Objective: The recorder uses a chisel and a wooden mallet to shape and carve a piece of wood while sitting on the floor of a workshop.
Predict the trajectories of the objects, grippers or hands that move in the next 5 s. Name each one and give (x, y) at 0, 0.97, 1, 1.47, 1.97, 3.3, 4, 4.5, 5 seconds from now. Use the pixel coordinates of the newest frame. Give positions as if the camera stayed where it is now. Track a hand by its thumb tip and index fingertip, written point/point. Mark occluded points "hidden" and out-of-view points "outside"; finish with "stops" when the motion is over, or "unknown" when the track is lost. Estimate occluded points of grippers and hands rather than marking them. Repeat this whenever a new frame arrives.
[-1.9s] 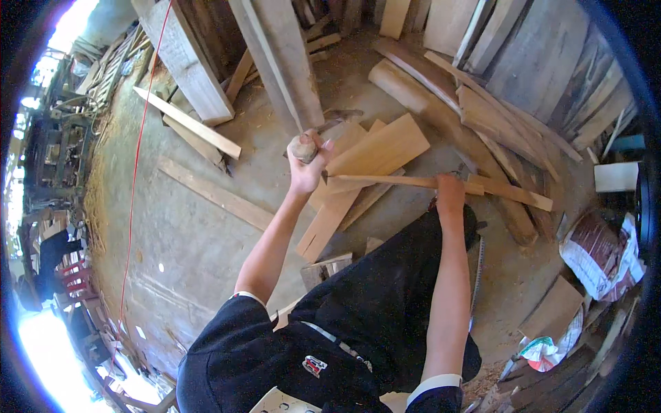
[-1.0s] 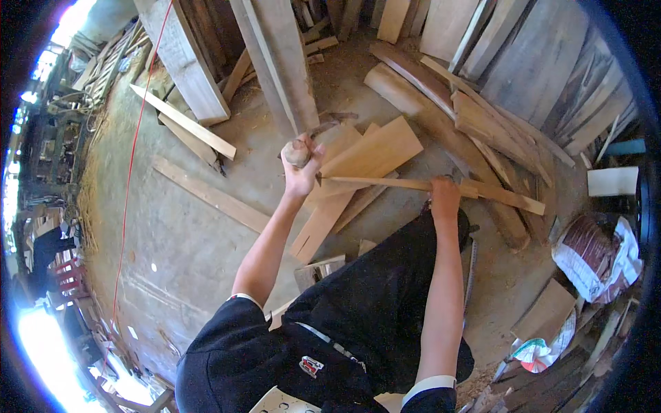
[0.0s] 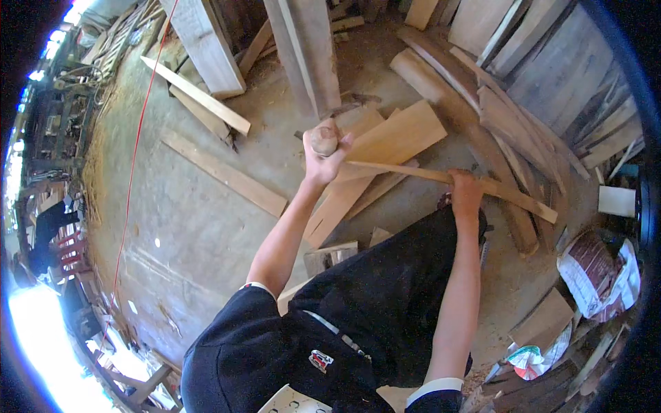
wooden-handled chisel: (325, 142) (311, 146) (308, 144) (421, 154) (521, 276) hidden (562, 411) (563, 408) hidden
tapered wooden strip: (418, 172) (415, 161) (414, 161) (470, 215) (476, 293) (500, 327) (493, 314) stops
left hand: (350, 137)/(333, 146) (329, 152)/(323, 145) (328, 147)/(322, 139) (456, 180)/(436, 177) (527, 299)/(532, 287) unknown
right hand: (456, 183)/(454, 172) (449, 183)/(452, 169) (448, 183)/(451, 169) (494, 250)/(509, 237) (481, 317)/(493, 313) (498, 318)/(488, 320) (493, 299)/(490, 302) (495, 298)/(493, 304) (490, 297)/(494, 298)

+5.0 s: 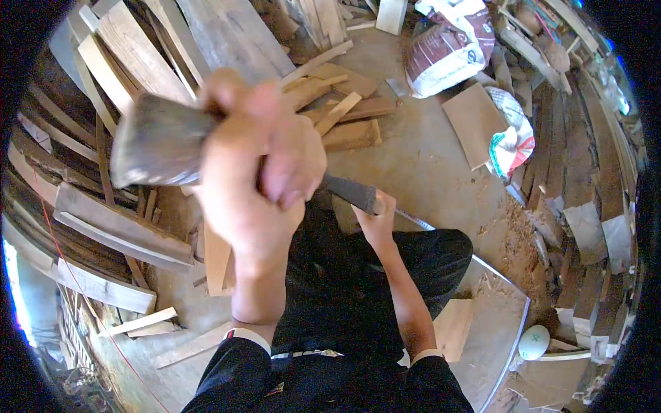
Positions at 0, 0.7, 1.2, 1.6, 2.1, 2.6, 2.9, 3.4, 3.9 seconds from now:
wooden-handled chisel: (243, 160) (302, 131) (320, 137) (304, 132) (281, 140) (251, 263) (323, 269) (327, 250) (315, 275)
tapered wooden strip: (378, 204) (368, 200) (376, 202) (365, 202) (364, 195) (351, 177) (315, 182) (309, 193) (290, 196)
left hand: (241, 91)/(251, 129) (312, 52)/(297, 84) (354, 71)/(326, 103) (335, 69)/(309, 97) (232, 77)/(237, 106) (291, 299)/(272, 277) (362, 316)/(356, 308) (366, 291)/(363, 276) (353, 312)/(356, 303)
right hand: (352, 201)/(357, 196) (343, 203)/(354, 193) (351, 200)/(357, 195) (345, 199)/(350, 197) (344, 197)/(347, 198) (338, 181)/(342, 185) (310, 186)/(321, 192) (303, 190)/(312, 195) (293, 195)/(308, 203)

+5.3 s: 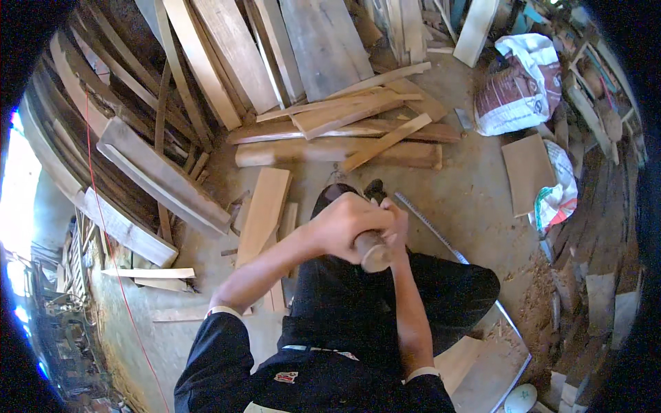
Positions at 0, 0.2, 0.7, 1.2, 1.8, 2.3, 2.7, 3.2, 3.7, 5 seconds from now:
wooden-handled chisel: (364, 237) (360, 302) (356, 307) (339, 205) (328, 208) (310, 172) (296, 208) (288, 214) (294, 249) (497, 223)
tapered wooden strip: hidden (377, 208) (363, 216) (372, 225) (365, 231) (436, 230) (470, 249) (465, 244) (464, 245) (443, 243)
left hand: (374, 272)/(383, 253) (381, 347)/(370, 336) (380, 342)/(375, 337) (352, 215)/(351, 202) (342, 218)/(339, 211) (321, 184)/(317, 168) (309, 210)/(306, 203) (302, 216)/(301, 212) (329, 241)/(326, 228) (510, 179)/(496, 196)
right hand: (372, 202)/(382, 216) (370, 202)/(382, 216) (363, 209)/(374, 221) (367, 214)/(380, 226) (359, 219)/(372, 230) (431, 225)/(435, 222) (506, 246)/(491, 238) (498, 236)/(484, 238) (481, 237)/(475, 237) (427, 237)/(433, 234)

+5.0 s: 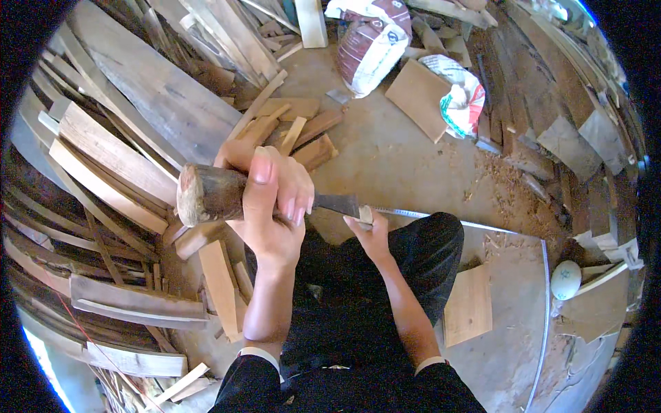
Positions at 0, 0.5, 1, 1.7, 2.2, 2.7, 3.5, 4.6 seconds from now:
wooden-handled chisel: (274, 199) (285, 198) (280, 175) (294, 179) (244, 213) (348, 189) (336, 194) (274, 222)
tapered wooden strip: (366, 216) (361, 215) (354, 215) (352, 217) (373, 213) (385, 213) (406, 213) (411, 216)
left hand: (244, 161)/(260, 178) (304, 156)/(299, 175) (292, 124)/(283, 151) (322, 136)/(300, 158) (294, 182)/(276, 193) (376, 175)/(358, 193) (366, 182)/(349, 199) (217, 222)/(245, 224)
right hand: (346, 221)/(352, 215) (345, 219)/(351, 212) (341, 221)/(346, 214) (339, 224)/(345, 217) (374, 201)/(370, 202) (398, 186)/(382, 194) (412, 197)/(403, 215) (378, 223)/(377, 220)

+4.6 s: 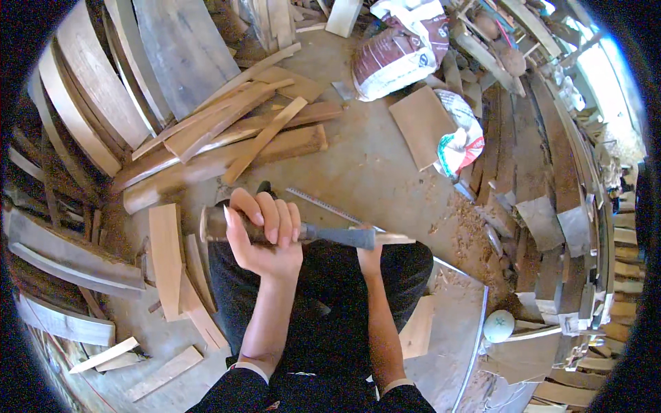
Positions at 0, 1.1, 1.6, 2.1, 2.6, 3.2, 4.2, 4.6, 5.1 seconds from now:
wooden-handled chisel: (294, 231) (258, 224) (327, 244) (320, 220) (304, 201) (344, 223) (328, 211) (327, 212) (338, 210)
tapered wooden strip: (390, 239) (366, 262) (363, 274) (376, 283) (367, 240) (374, 256) (375, 251) stops
left hand: (217, 211)/(253, 222) (303, 219)/(285, 206) (353, 250)/(354, 236) (349, 222)/(332, 221) (286, 181)/(315, 206) (345, 203)/(350, 221) (344, 190)/(354, 211) (347, 192)/(350, 214) (354, 191)/(356, 209)
right hand: (356, 235)/(356, 231) (356, 254)/(360, 249) (368, 289)/(374, 278) (400, 308)/(411, 295) (388, 259)/(396, 245) (392, 273)/(396, 256) (402, 272)/(407, 253) stops

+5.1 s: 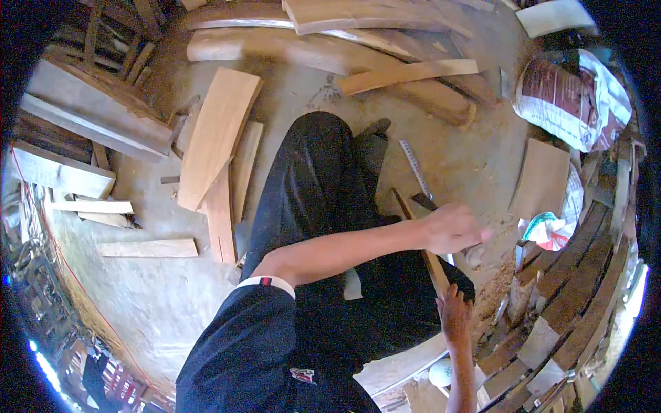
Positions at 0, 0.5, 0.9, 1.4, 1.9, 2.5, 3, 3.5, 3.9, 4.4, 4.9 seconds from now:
wooden-handled chisel: (449, 227) (437, 206) (447, 220) (429, 204) (452, 218) (457, 221) (436, 205) (435, 206) (430, 201) (467, 222) (428, 201)
left hand: (481, 230)/(462, 238) (474, 210)/(462, 222) (480, 228)/(472, 232) (469, 208)/(465, 217) (472, 216)/(468, 222) (480, 225)/(486, 224) (473, 213)/(471, 218) (472, 209)/(470, 219) (472, 206)/(473, 210) (492, 226)/(494, 230) (465, 203)/(466, 210)

